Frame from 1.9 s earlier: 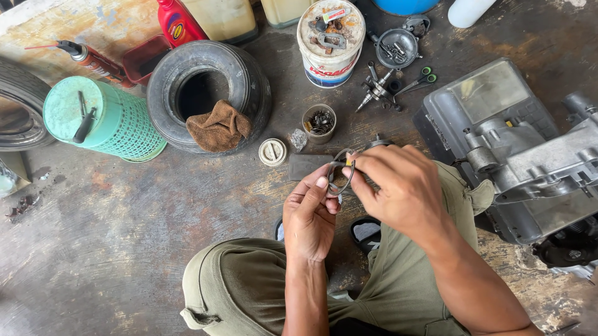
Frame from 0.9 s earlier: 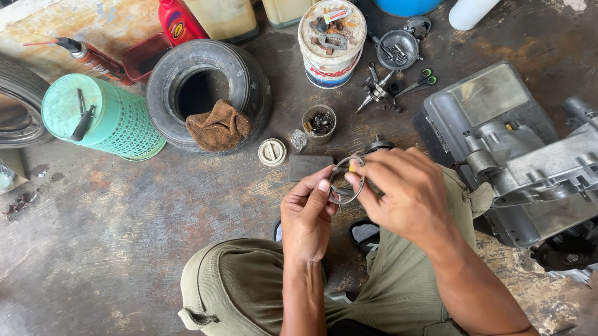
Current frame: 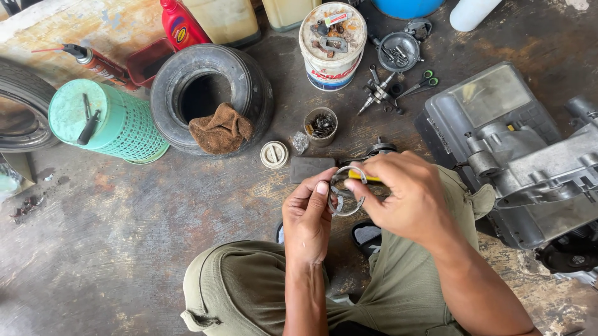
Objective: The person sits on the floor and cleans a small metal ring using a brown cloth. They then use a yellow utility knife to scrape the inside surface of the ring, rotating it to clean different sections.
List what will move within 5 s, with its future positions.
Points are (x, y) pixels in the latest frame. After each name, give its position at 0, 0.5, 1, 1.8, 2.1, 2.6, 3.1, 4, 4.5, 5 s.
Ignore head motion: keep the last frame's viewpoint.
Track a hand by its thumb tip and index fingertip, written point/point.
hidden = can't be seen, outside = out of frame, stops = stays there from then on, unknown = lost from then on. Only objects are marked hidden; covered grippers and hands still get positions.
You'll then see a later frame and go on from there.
small metal ring: (348, 190) (345, 196) (349, 187) (356, 180) (358, 179) (353, 182) (347, 190) (348, 195) (353, 194) (354, 192)
yellow utility knife: (364, 176) (359, 184) (365, 178) (375, 169) (376, 168) (361, 173) (354, 183) (353, 192) (360, 184) (361, 181)
left hand: (324, 184)/(331, 169) (322, 184)/(335, 172) (306, 186)/(330, 165) (358, 208)/(343, 160) (360, 207)/(343, 158) (351, 210)/(342, 161) (337, 214)/(344, 164) (333, 221)/(350, 169) (336, 219)/(353, 167) (339, 218)/(353, 167)
right hand: (352, 181)/(357, 179) (346, 189)/(352, 182) (360, 173)/(349, 161) (360, 171)/(372, 172) (360, 169)/(370, 170) (355, 178)/(358, 174) (351, 191)/(355, 185) (351, 198)/(352, 191) (355, 193)/(358, 185) (355, 191)/(359, 182)

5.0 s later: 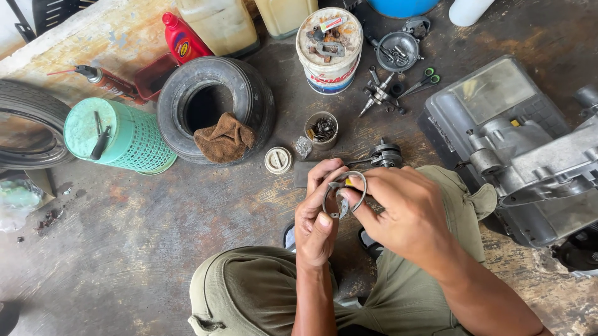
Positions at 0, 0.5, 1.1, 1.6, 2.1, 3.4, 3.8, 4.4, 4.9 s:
small metal ring: (344, 194) (311, 187) (325, 180) (319, 191) (322, 185) (326, 187) (330, 184) (329, 186) (337, 178)
yellow utility knife: (350, 183) (393, 184) (373, 190) (361, 207) (361, 210) (369, 207) (375, 197) (373, 197) (384, 186)
left hand: (329, 220)/(344, 169) (286, 204)/(329, 165) (325, 184)/(320, 160) (324, 178)/(326, 166) (311, 181)/(312, 168) (323, 182)/(322, 183) (322, 181)/(325, 193) (318, 180)/(314, 175) (285, 178)/(301, 170)
right hand: (345, 193)/(349, 184) (361, 195)/(360, 160) (350, 179)/(347, 180) (345, 186)/(341, 195) (352, 181)/(340, 184) (336, 198)/(336, 198) (340, 188)/(342, 189) (341, 184)/(342, 188) (352, 176)/(355, 185)

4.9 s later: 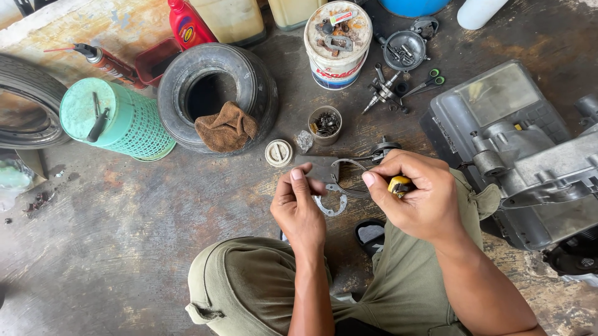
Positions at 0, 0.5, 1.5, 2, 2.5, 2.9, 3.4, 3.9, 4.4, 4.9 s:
yellow utility knife: (400, 186) (395, 186) (411, 183) (409, 181) (373, 176) (366, 176) (374, 173) (383, 164) stops
left hand: (296, 173)/(311, 166) (343, 173)/(336, 163) (325, 183)/(329, 157) (333, 183)/(328, 169) (325, 181)/(325, 171) (329, 180)/(330, 172) (328, 181)/(326, 173) (322, 179)/(318, 158) (330, 184)/(327, 154) (348, 192)/(320, 156)
right hand: (368, 174)/(370, 183) (365, 177)/(368, 189) (379, 169)/(378, 176) (384, 176)/(382, 146) (356, 179)/(360, 168) (355, 177)/(362, 174) (362, 174)/(368, 167) (369, 164)/(367, 134) (368, 165)/(352, 143) (368, 165)/(353, 146)

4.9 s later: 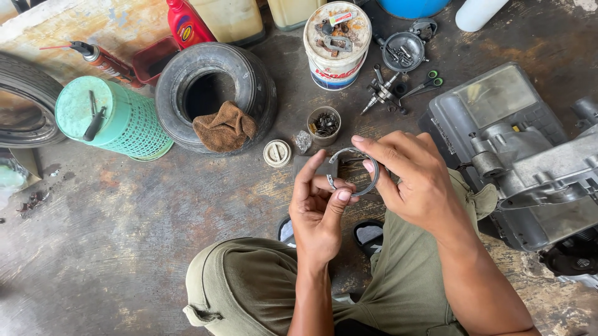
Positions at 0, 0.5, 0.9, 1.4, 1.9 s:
small metal ring: (353, 173) (353, 172) (295, 173) (248, 151) (248, 148)
yellow utility knife: (377, 161) (372, 159) (378, 152) (295, 130) (303, 155)
left hand: (346, 189)/(318, 153) (348, 190)/(317, 156) (294, 173)/(280, 158) (235, 168)/(233, 159) (237, 164)/(236, 152)
right hand: (367, 162)/(351, 142) (364, 163)/(351, 139) (361, 155)/(358, 130) (298, 140)/(299, 127) (316, 160)/(307, 147)

